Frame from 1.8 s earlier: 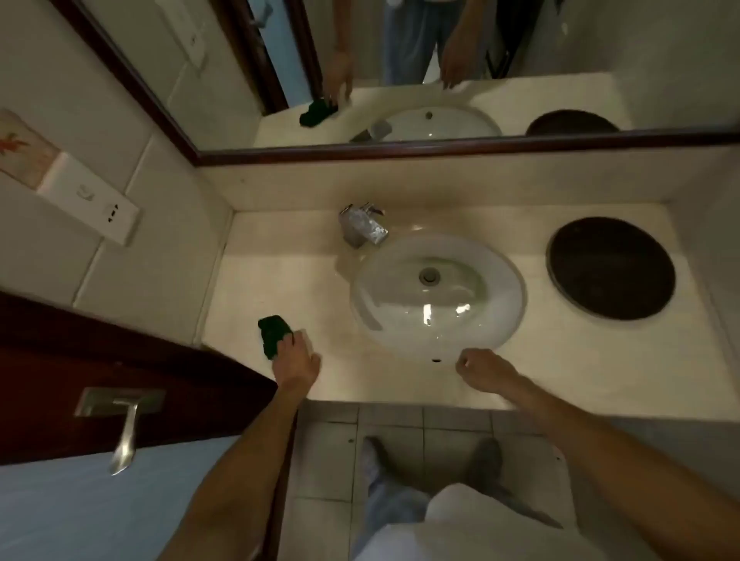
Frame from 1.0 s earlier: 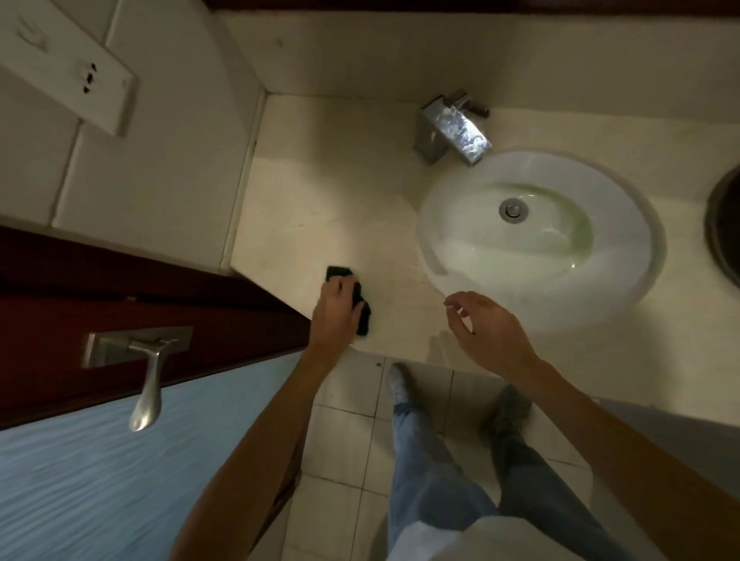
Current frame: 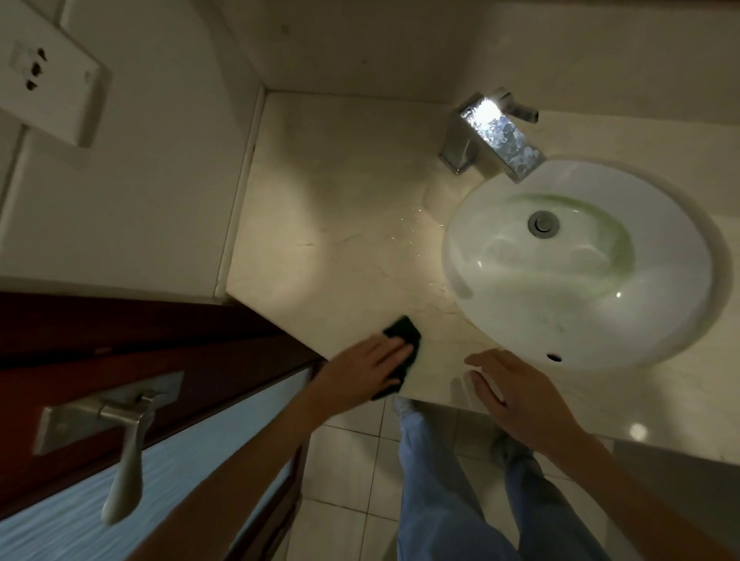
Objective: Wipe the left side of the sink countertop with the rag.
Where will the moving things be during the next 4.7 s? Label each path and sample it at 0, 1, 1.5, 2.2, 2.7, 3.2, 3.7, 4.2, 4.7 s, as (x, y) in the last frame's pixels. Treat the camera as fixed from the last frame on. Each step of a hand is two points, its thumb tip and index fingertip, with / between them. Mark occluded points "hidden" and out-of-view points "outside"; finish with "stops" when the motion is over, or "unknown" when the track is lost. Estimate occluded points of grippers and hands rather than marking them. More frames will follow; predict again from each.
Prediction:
dark green rag: (395, 353) (398, 251) (405, 257) (438, 268) (413, 184) (447, 365) (420, 289) (470, 332) (680, 394)
left hand: (396, 375)/(403, 346) (396, 269)/(405, 240) (407, 276)/(407, 243) (433, 289)/(445, 257) (415, 198)/(412, 170) (435, 390)/(451, 367) (425, 300)/(415, 271) (467, 345)/(459, 314) (667, 423)/(673, 390)
right hand: (477, 377)/(471, 363) (514, 365)/(511, 357) (503, 381)/(515, 354) (505, 377)/(516, 353) (505, 378)/(516, 354) (507, 380)/(515, 351) (612, 382)/(611, 357) outside outside

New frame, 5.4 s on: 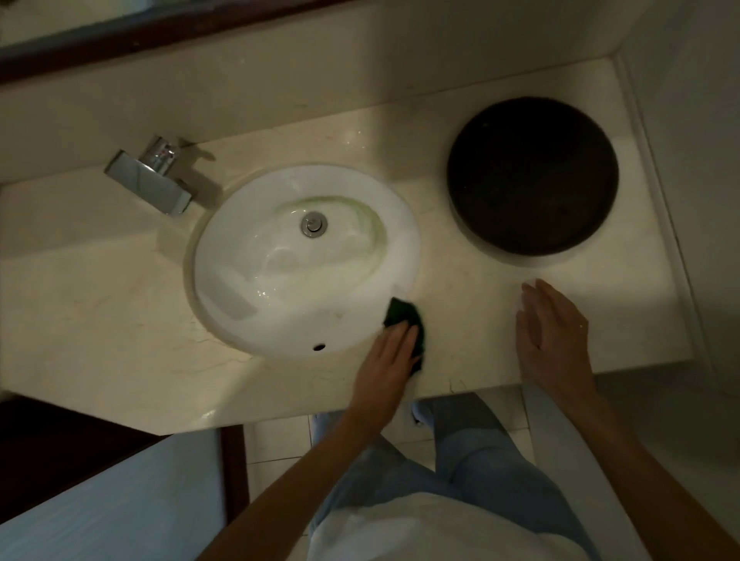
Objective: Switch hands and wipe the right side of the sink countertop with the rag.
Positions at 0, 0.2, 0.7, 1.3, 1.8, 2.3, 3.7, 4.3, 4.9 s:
dark green rag: (405, 332) (502, 305) (554, 308) (490, 302) (411, 189) (337, 150) (283, 167) (256, 144) (227, 153)
left hand: (415, 359)/(412, 332) (515, 328)/(510, 296) (397, 342)/(387, 316) (386, 339)/(388, 324) (279, 330)/(234, 311) (243, 337)/(205, 337) (226, 340)/(189, 336) (225, 342)/(191, 337) (201, 379)/(160, 372)
right hand: (522, 314)/(528, 289) (526, 323)/(532, 295) (549, 342)/(555, 308) (476, 330)/(488, 298) (411, 218)/(420, 182) (346, 171)/(338, 143) (296, 169)/(279, 163) (277, 150)/(246, 137) (233, 169)/(194, 155)

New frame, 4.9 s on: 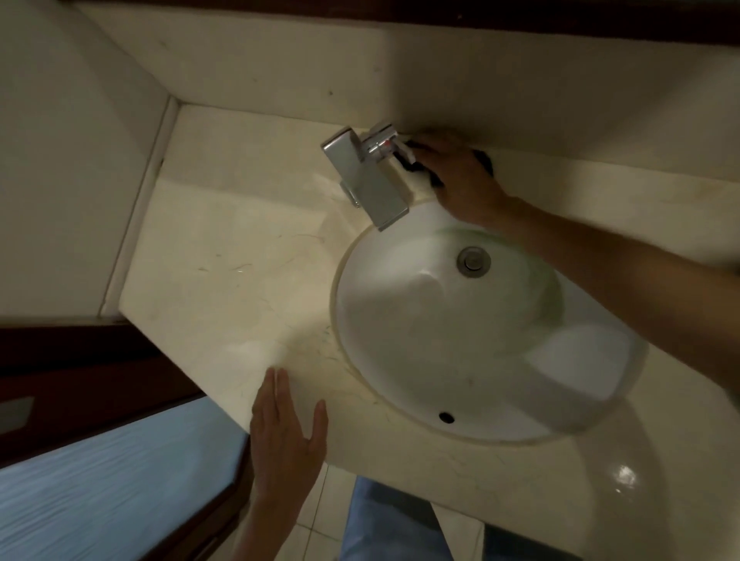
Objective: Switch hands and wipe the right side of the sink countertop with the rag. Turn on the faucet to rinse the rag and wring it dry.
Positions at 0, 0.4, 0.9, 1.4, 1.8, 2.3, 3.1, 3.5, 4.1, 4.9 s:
dark green rag: (442, 162) (327, 247) (276, 282) (285, 365) (303, 367) (380, 378) (366, 304) (369, 357) (487, 359) (442, 289)
chrome faucet lever: (404, 149) (404, 149) (404, 149) (404, 149) (404, 149) (404, 149) (404, 149) (404, 149) (402, 150) (408, 135)
left hand: (318, 404)/(277, 372) (289, 412)/(251, 382) (268, 421)/(237, 392) (242, 421)/(231, 390) (242, 420)/(237, 391) (244, 420)/(239, 393) (244, 416)/(241, 393) (264, 411)/(253, 390) (410, 202)/(407, 169) (433, 149)/(427, 149)
right hand: (439, 181)/(404, 151) (357, 260)/(320, 236) (295, 277)/(264, 272) (268, 390)/(257, 383) (289, 381)/(269, 367) (372, 395)/(348, 372) (357, 317)/(342, 294) (372, 378)/(352, 350) (488, 331)/(475, 336) (440, 263)/(434, 259)

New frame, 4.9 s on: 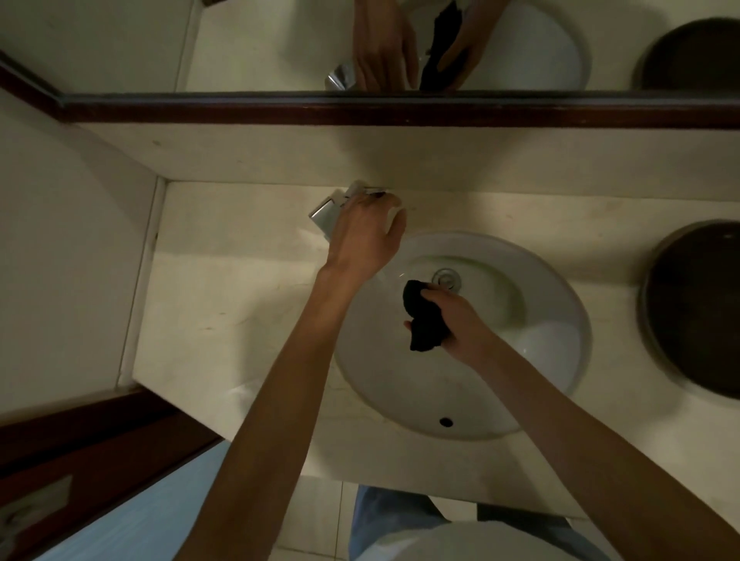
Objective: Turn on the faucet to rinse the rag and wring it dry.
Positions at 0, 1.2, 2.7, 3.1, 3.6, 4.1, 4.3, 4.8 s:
dark green rag: (424, 315) (392, 301) (398, 307) (391, 294) (393, 311) (402, 284) (390, 311) (402, 286)
left hand: (400, 210)/(395, 208) (372, 283)/(385, 299) (393, 278)/(400, 302) (378, 299)/(371, 297) (374, 278)/(383, 289) (384, 287)/(393, 293) (372, 279)/(384, 284) (392, 276)/(397, 298)
right hand: (419, 294)/(414, 291) (391, 270)/(390, 296) (397, 284)/(391, 286) (408, 278)/(405, 286) (391, 293)/(387, 279) (411, 268)/(404, 265) (396, 274)/(394, 293) (402, 247)/(398, 275)

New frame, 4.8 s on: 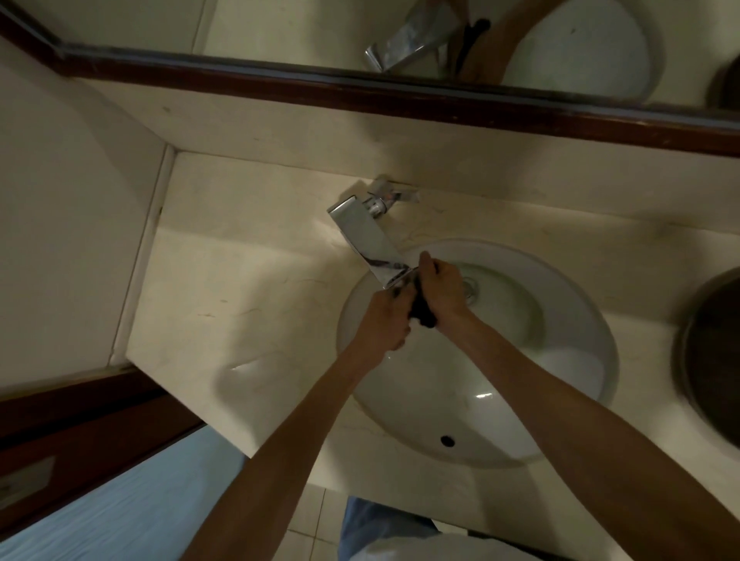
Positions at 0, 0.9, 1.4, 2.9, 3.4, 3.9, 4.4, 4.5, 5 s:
dark green rag: (420, 296) (399, 302) (462, 331) (473, 370) (477, 363) (459, 362) (488, 388) (486, 388) (473, 349)
left hand: (411, 285)/(414, 309) (429, 217)/(419, 184) (462, 333)/(454, 307) (478, 393)/(453, 345) (463, 365)/(472, 335) (467, 403)/(451, 391) (479, 377)/(494, 352) (486, 373)/(491, 364) (458, 369)/(456, 368)
right hand: (425, 253)/(416, 284) (393, 266)/(382, 282) (456, 297)/(432, 298) (446, 366)/(455, 380) (469, 405)/(486, 395) (469, 353)/(475, 355) (477, 437)/(510, 408) (474, 442)/(507, 411) (483, 346)/(494, 360)

